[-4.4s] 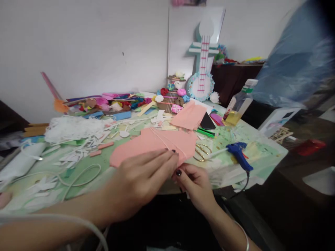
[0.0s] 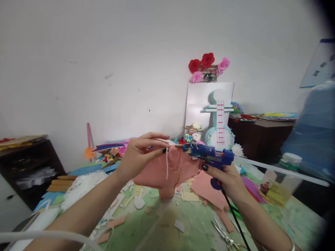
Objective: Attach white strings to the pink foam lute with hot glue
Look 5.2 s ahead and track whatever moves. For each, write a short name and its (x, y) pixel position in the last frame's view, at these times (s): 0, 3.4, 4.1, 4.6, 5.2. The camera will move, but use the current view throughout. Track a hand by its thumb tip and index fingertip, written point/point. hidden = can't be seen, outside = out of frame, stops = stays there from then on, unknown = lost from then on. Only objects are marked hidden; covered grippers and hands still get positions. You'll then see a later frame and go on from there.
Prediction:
pink foam lute: (169, 171) (163, 176) (161, 179) stops
blue hot glue gun: (211, 157) hidden (201, 180) stops
white string: (167, 162) (164, 181) (156, 185) (156, 185) (152, 176)
left hand: (166, 149)/(171, 147) (160, 180)/(168, 183) (156, 168)/(160, 167) (156, 166)/(160, 164) (156, 163)/(158, 161)

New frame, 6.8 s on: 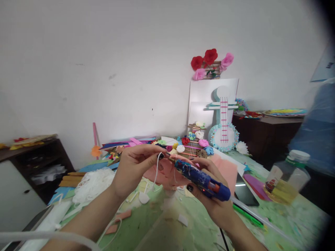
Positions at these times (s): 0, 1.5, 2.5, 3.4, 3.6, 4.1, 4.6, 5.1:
pink foam lute: (167, 174) (171, 170) (172, 166) (173, 159) stops
blue hot glue gun: (203, 179) (201, 187) (200, 186) (200, 166) (201, 163) (203, 160) (203, 162) (202, 164)
white string: (157, 167) (165, 184) (169, 177) (174, 159) (176, 160) (179, 159) stops
left hand: (162, 153)/(164, 152) (166, 175)/(170, 175) (164, 176)/(175, 180) (169, 158)/(174, 161) (170, 157)/(175, 158) (175, 158)/(176, 163) (172, 158)/(176, 162) (173, 157)/(178, 161)
right hand: (191, 184)/(190, 173) (192, 189)/(191, 183) (192, 187)/(192, 183) (191, 170)/(190, 158) (191, 167)/(193, 154) (193, 164)/(197, 153) (195, 165)/(197, 155) (195, 166)/(195, 162)

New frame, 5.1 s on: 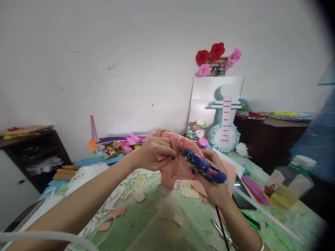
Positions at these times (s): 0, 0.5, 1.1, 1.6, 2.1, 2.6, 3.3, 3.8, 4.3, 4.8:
left hand: (171, 157)/(177, 161) (172, 157)/(177, 162) (171, 158)/(176, 161) (172, 157)/(178, 162) (175, 156)/(178, 163) (173, 159)/(178, 164) (177, 153)/(175, 130) (175, 153)/(174, 133) stops

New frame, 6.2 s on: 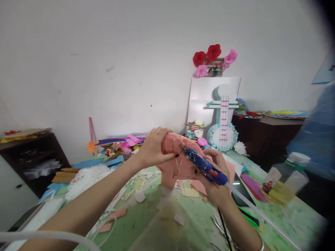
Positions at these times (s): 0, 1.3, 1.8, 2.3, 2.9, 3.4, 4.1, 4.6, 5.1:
pink foam lute: (174, 159) (174, 159) (174, 160) (174, 160) (173, 160) (174, 160) (170, 156) (152, 150) (174, 194)
blue hot glue gun: (205, 166) (206, 166) (205, 166) (206, 167) (205, 165) (205, 165) (219, 171) hidden hidden
white string: (177, 161) (177, 161) (177, 161) (177, 161) (176, 161) (176, 161) (171, 150) (148, 138) (159, 166)
left hand: (176, 153)/(174, 136) (176, 154)/(173, 137) (175, 153)/(173, 136) (175, 153)/(172, 136) (175, 153)/(172, 137) (176, 153)/(172, 136) (162, 149)/(166, 135) (138, 144)/(135, 138) (153, 196)/(150, 192)
right hand: (198, 168)/(199, 166) (197, 168)/(199, 165) (197, 169)/(200, 163) (197, 167)/(199, 158) (197, 167)/(198, 159) (196, 167)/(198, 160) (207, 171)/(215, 157) unknown

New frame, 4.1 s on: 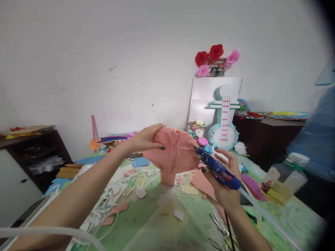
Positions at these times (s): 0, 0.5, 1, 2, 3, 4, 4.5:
pink foam lute: (171, 153) (154, 147) (174, 191) (189, 223) (191, 215) stops
blue hot glue gun: (218, 168) hidden hidden (219, 232) (202, 249) (205, 243) (206, 245)
white string: (172, 148) (150, 135) (160, 163) (179, 219) (176, 214) stops
left hand: (163, 146)/(167, 133) (141, 141)/(138, 136) (154, 192)/(151, 189) (185, 212)/(182, 209) (186, 210)/(189, 212) (188, 208)/(190, 211) (188, 207)/(190, 210)

